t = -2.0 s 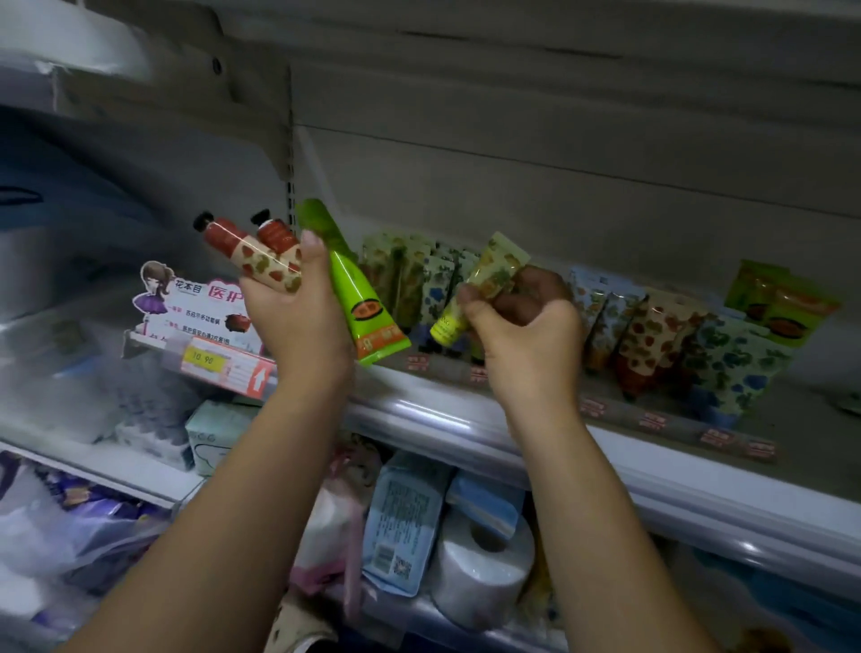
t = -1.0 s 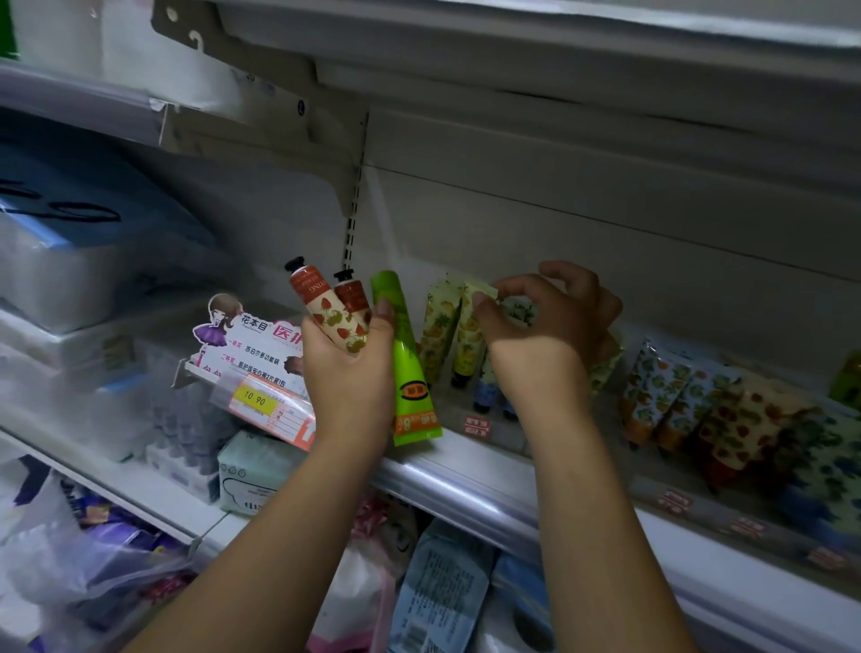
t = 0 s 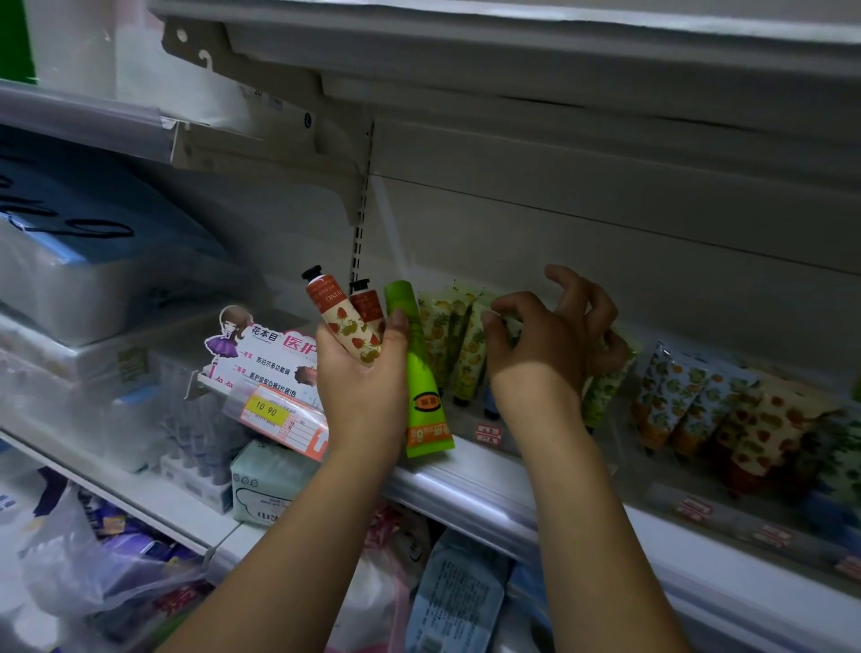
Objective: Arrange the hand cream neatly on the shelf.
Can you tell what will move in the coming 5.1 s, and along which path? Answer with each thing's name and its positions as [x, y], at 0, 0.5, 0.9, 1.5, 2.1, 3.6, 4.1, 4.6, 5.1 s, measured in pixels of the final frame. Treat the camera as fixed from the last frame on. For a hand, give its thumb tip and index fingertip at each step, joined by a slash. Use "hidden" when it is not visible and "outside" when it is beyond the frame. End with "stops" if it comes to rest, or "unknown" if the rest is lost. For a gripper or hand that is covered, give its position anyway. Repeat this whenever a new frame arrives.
large bright green tube: [420, 372] [406, 364] [400, 364] [403, 364] [403, 365] [631, 356] outside outside outside
strawberry hand cream tube: [370, 314] [338, 313] [330, 311] [328, 312] [331, 311] [520, 357] hidden outside outside
strawberry hand cream tube: [343, 319] [317, 324] [319, 324] [319, 325] [322, 322] [426, 313] [785, 428] [715, 489] [759, 496]
left hand: [398, 310]/[372, 315] [364, 309]/[341, 323] [364, 313]/[340, 321] [367, 314]/[339, 321] [369, 313]/[340, 319] [496, 324]/[460, 311] outside/[825, 394] [816, 473]/[775, 486] [803, 478]/[827, 507]
right hand: [492, 318]/[493, 321] [451, 305]/[446, 301] [420, 299]/[428, 296] [433, 294]/[434, 279] [435, 286]/[442, 280] [691, 357]/[702, 360] outside outside outside

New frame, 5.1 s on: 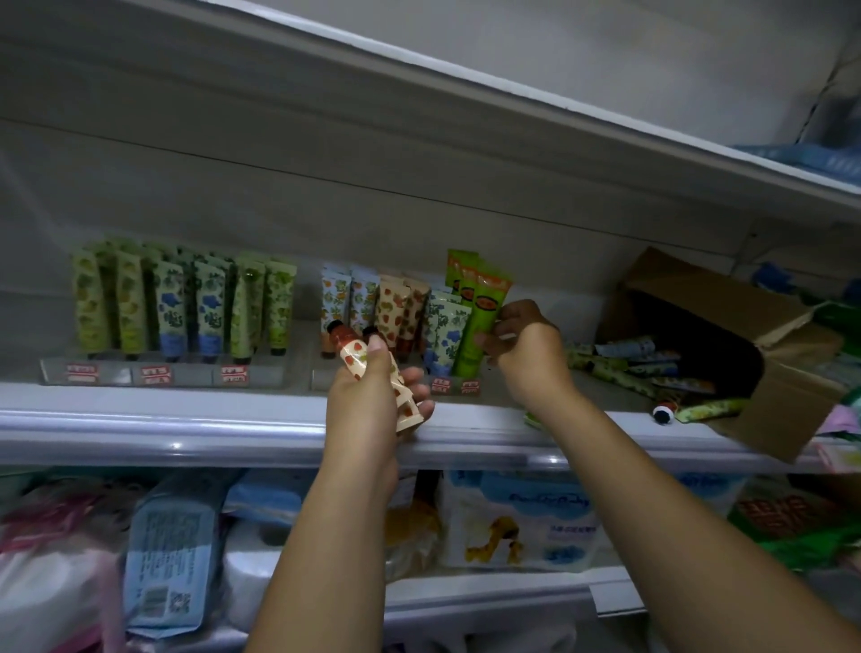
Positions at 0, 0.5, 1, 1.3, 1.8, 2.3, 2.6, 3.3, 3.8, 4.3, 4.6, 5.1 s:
strawberry hand cream tube: [397, 384] [406, 372] [390, 366] [387, 347] [395, 307] [402, 314] [400, 321] [389, 321] [389, 321] hidden hidden hidden
strawberry hand cream tube: [355, 354] [365, 354] [344, 359] [312, 362] [303, 368] [308, 347] [315, 335] [329, 341] [354, 348] [412, 311] [405, 325] [401, 329]
left hand: [374, 334]/[394, 349] [400, 343]/[400, 341] [377, 343]/[380, 340] [341, 346]/[342, 344] [313, 348]/[342, 356] [313, 338]/[308, 333] [315, 327]/[300, 322] [325, 326]/[314, 332] [350, 331]/[339, 332] [272, 349]/[295, 363] stops
right hand: [484, 341]/[497, 331] [489, 333]/[502, 324] [415, 382]/[415, 370] [439, 330]/[444, 322] [426, 257]/[430, 259] [421, 270]/[433, 271] [422, 282]/[431, 282] [398, 264]/[399, 263] [382, 378]/[376, 363] [400, 332]/[415, 318] [392, 359]/[398, 344] [404, 366]/[406, 350]

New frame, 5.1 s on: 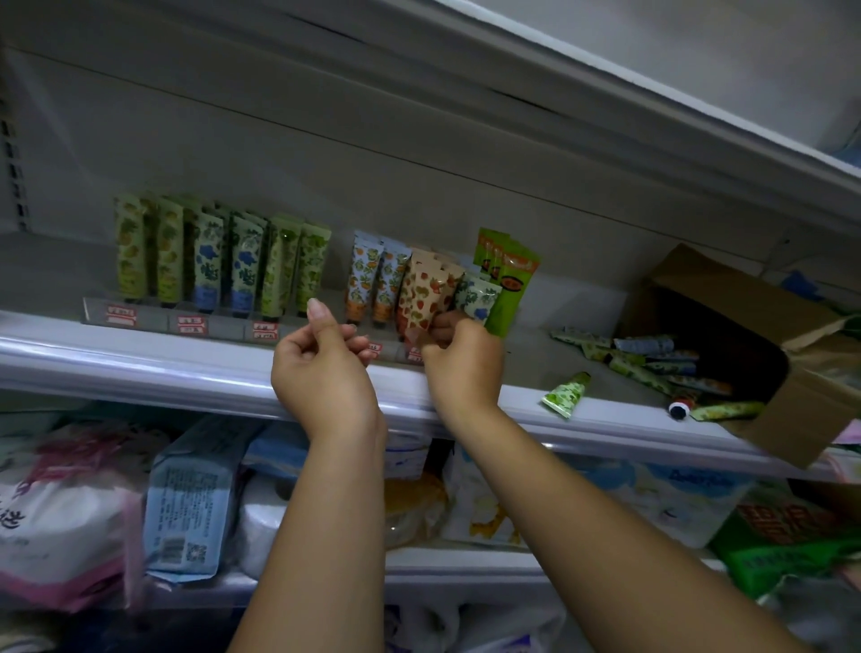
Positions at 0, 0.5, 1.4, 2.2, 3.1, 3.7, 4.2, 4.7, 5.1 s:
small green patterned hand cream tube: [566, 394] [571, 389] [577, 381] [552, 376] [544, 361] [543, 367] [483, 403] [449, 442] [406, 428]
strawberry hand cream tube: [681, 404] [681, 404] [681, 404] [681, 404] [624, 373] [725, 356] [719, 466] [600, 572] [493, 532]
yellow-green pineapple hand cream tube: [727, 411] [727, 411] hidden hidden [619, 361] [690, 377] [613, 461] [593, 517] [558, 510]
light blue and orange hand cream tube: hidden hidden hidden hidden hidden hidden [537, 404] [521, 451] [468, 436]
left hand: [307, 305]/[331, 321] [381, 311]/[398, 327] [611, 402]/[582, 394] [557, 371]/[535, 345] [531, 350]/[523, 351] [572, 381]/[578, 362] [544, 351]/[548, 380] [519, 439]/[514, 439] [478, 418]/[457, 422]
right hand: [428, 339]/[430, 324] [532, 324]/[526, 329] [642, 372]/[633, 392] [611, 356]/[622, 352] [585, 380]/[608, 356] [622, 352]/[622, 363] [517, 417]/[505, 410] [527, 439]/[516, 417] [512, 426]/[493, 418]

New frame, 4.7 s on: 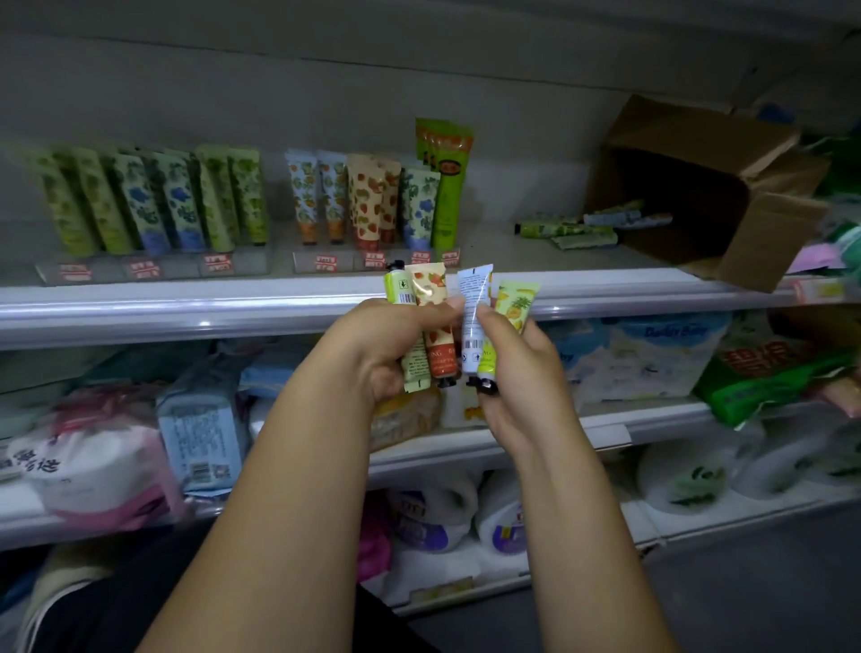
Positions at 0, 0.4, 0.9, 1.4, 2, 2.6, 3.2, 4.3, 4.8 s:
small green patterned hand cream tube: [408, 327] [367, 323] [228, 297] [91, 317] [1, 333] outside outside outside outside
strawberry hand cream tube: [435, 323] [364, 329] [186, 277] [120, 293] hidden hidden hidden hidden hidden
yellow-green pineapple hand cream tube: [502, 334] [478, 332] [366, 262] [257, 217] [147, 174] [62, 190] [38, 214] stops
light blue and orange hand cream tube: [474, 320] [426, 319] [249, 249] [107, 271] [16, 298] [20, 303] [17, 305] outside outside
left hand: [469, 309]/[469, 314] [429, 299]/[417, 311] [268, 227]/[260, 243] [119, 245]/[129, 256] [6, 260]/[38, 276] [4, 268]/[28, 281] outside/[35, 286] outside outside/[2, 297]
right hand: [475, 307]/[465, 291] [457, 297]/[443, 296] [354, 234]/[345, 245] [246, 182]/[260, 200] [141, 139]/[169, 136] [60, 161]/[71, 147] [33, 189]/[52, 183] [64, 208]/[79, 207] [39, 239]/[73, 247]

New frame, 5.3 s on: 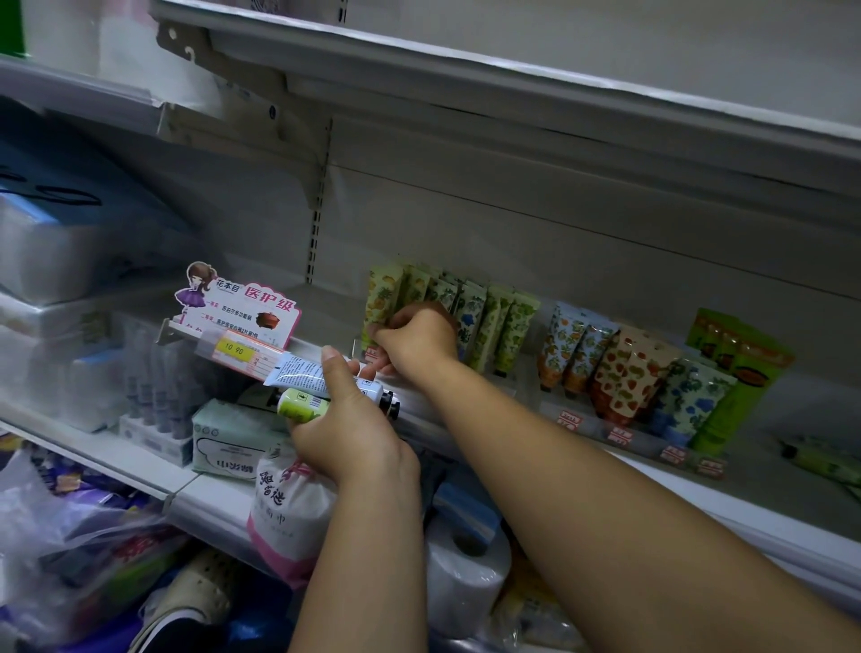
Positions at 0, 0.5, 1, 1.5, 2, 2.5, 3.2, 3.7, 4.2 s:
small green patterned hand cream tube: [311, 408] [310, 409] [381, 395] [496, 399] [502, 406] [456, 396] [474, 394] [468, 390] [478, 382]
strawberry hand cream tube: hidden hidden hidden [517, 380] [528, 410] [483, 390] [467, 368] [461, 364] [473, 356]
light blue and orange hand cream tube: [330, 382] [329, 383] [407, 371] [564, 411] [611, 443] [599, 431] [635, 340] [588, 335] [592, 350]
left hand: [332, 351]/[342, 368] [336, 349]/[349, 369] [414, 338]/[430, 371] [547, 381]/[551, 406] [577, 397]/[567, 419] [488, 373]/[485, 370] [484, 359]/[474, 362] [476, 355]/[466, 357] [491, 348]/[478, 348]
right hand: [372, 325]/[380, 343] [379, 311]/[384, 340] [446, 386]/[441, 384] [564, 445]/[566, 433] [608, 457]/[573, 442] [598, 439]/[597, 423] [617, 340]/[638, 326] [593, 306]/[603, 300] [596, 308]/[609, 315]

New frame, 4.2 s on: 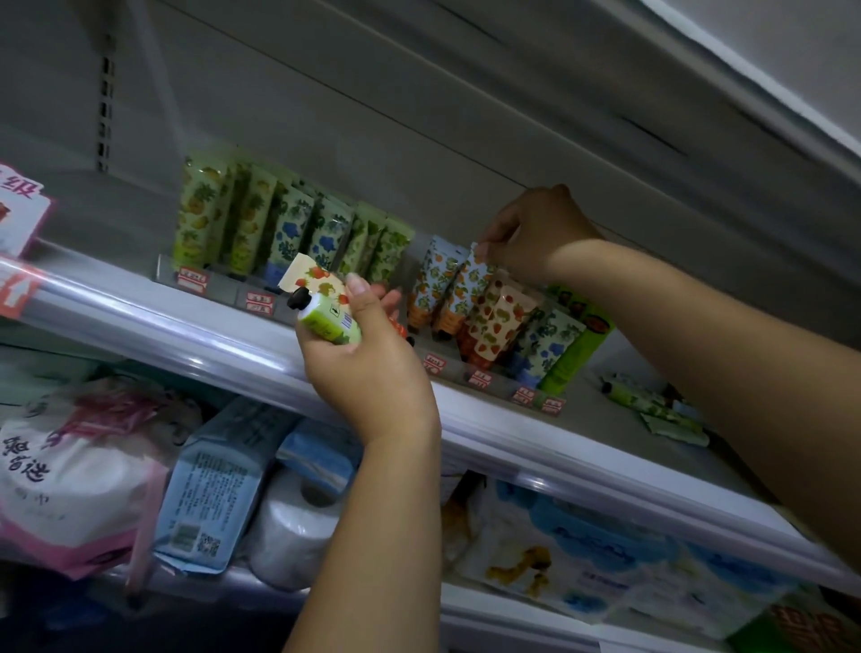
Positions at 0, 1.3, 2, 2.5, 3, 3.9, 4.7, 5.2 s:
small green patterned hand cream tube: [331, 320] [426, 363] [500, 378] [566, 421] [528, 379] [411, 335] [420, 333] [419, 333]
strawberry hand cream tube: [327, 288] [457, 331] [565, 436] [614, 501] [609, 459] [543, 313] [525, 331] [519, 337]
left hand: [349, 280]/[334, 279] [468, 313]/[468, 317] [569, 396]/[554, 381] [638, 479]/[614, 458] [617, 388]/[584, 380] [452, 291]/[454, 313] [465, 294]/[460, 312] [467, 293]/[463, 313]
right hand: [472, 245]/[484, 254] [508, 377]/[492, 377] [600, 455]/[590, 440] [667, 468]/[658, 450] [644, 409]/[640, 420] [587, 278]/[585, 257] [560, 291]/[561, 278] [552, 305]/[555, 285]

